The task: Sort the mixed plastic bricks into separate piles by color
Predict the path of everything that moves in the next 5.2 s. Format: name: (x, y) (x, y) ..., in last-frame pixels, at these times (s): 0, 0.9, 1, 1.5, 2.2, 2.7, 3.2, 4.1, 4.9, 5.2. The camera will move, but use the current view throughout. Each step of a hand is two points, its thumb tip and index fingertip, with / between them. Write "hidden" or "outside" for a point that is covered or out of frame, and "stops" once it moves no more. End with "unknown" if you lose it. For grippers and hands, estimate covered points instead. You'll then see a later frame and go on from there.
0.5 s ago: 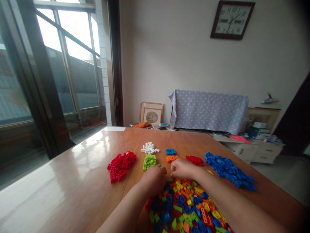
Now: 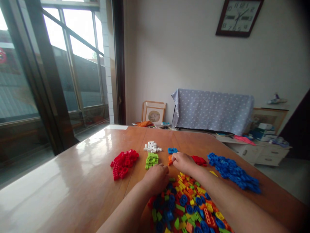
right hand: (175, 162)/(173, 163) (173, 165)/(173, 166) (172, 165)/(173, 165) (173, 162)/(173, 164) (179, 163)/(177, 165) (179, 169)/(180, 169) (181, 157)/(182, 158) (180, 166)/(179, 167) (188, 161)/(187, 163) (192, 175)/(189, 173)

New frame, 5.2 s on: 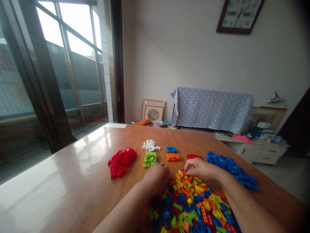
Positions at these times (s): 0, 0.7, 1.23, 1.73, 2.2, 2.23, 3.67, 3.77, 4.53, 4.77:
left hand: (171, 175)/(167, 178) (170, 170)/(172, 171) (167, 175)/(172, 173) (175, 186)/(175, 179) (171, 180)/(171, 176) (171, 180)/(171, 176) (173, 182)/(172, 180) (173, 181)/(172, 180) (176, 178)/(175, 179) (176, 178)/(175, 179)
right hand: (190, 173)/(187, 172) (191, 183)/(190, 183) (205, 169)/(205, 171) (202, 179)/(199, 178) unknown

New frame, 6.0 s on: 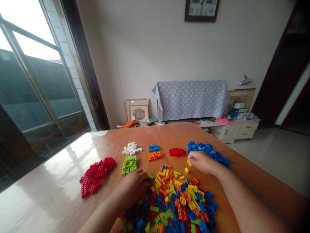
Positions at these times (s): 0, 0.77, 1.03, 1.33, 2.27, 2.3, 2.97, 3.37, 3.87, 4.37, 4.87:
left hand: (148, 183)/(151, 183) (149, 183)/(151, 183) (150, 184)/(151, 183) (149, 184)/(151, 183) (151, 184)/(151, 184) (151, 184)/(151, 184) (150, 184)/(151, 184) (150, 185)/(151, 185) (150, 185)/(151, 184) (149, 186)/(151, 184) (150, 180)/(154, 175)
right hand: (190, 161)/(190, 164) (194, 161)/(194, 162) (186, 173)/(187, 169) (186, 169)/(187, 169) (193, 158)/(194, 160) (192, 159)/(193, 160) (191, 164)/(189, 164) (193, 170)/(189, 168) (190, 166)/(190, 160) (188, 167)/(189, 163) (190, 160)/(188, 161)

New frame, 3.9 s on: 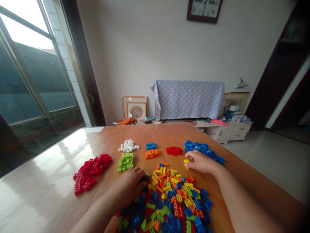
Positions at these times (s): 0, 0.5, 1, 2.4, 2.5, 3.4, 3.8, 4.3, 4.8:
narrow yellow brick: hidden hidden hidden hidden hidden (166, 165) (191, 153) (190, 163) hidden
left hand: (147, 183)/(148, 182) (146, 183)/(148, 182) (147, 177)/(151, 173) (155, 171)/(154, 174) (155, 172)/(154, 173) (167, 166)/(162, 162) (159, 160)/(156, 161) (159, 160)/(156, 164) (158, 160)/(155, 164)
right hand: (187, 165)/(187, 159) (185, 166)/(185, 162) (187, 159)/(185, 160) (180, 165)/(179, 165) (182, 165)/(179, 164) (169, 169)/(167, 164) (192, 157)/(191, 158) (190, 161)/(190, 165) (183, 163)/(185, 163)

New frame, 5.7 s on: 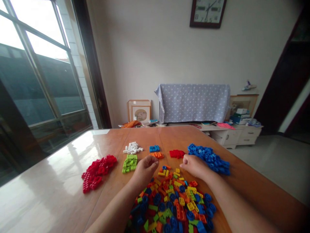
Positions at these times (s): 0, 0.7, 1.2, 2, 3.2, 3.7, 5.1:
narrow yellow brick: hidden hidden hidden (166, 172) (193, 166) stops
left hand: (160, 162)/(158, 165) (154, 162)/(153, 163) (158, 173)/(159, 175) (163, 173)/(165, 173) (161, 169)/(162, 170) stops
right hand: (183, 165)/(187, 165) (187, 166)/(191, 165) (185, 160)/(189, 163) (169, 174)/(168, 174) (193, 163)/(194, 167) (192, 160)/(192, 163) (172, 174)/(173, 176)

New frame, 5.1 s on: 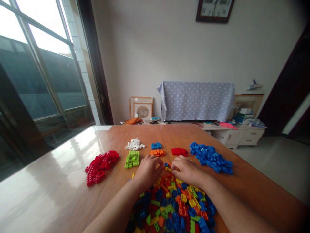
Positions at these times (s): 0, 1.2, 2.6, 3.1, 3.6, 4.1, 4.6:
narrow yellow brick: (169, 170) (186, 152) (195, 163) hidden hidden hidden hidden
right hand: (174, 171)/(175, 173) (186, 152)/(181, 148) (196, 160)/(195, 162) (185, 163)/(189, 161) (184, 163)/(190, 162) (187, 166)/(188, 167) (183, 177)/(182, 175)

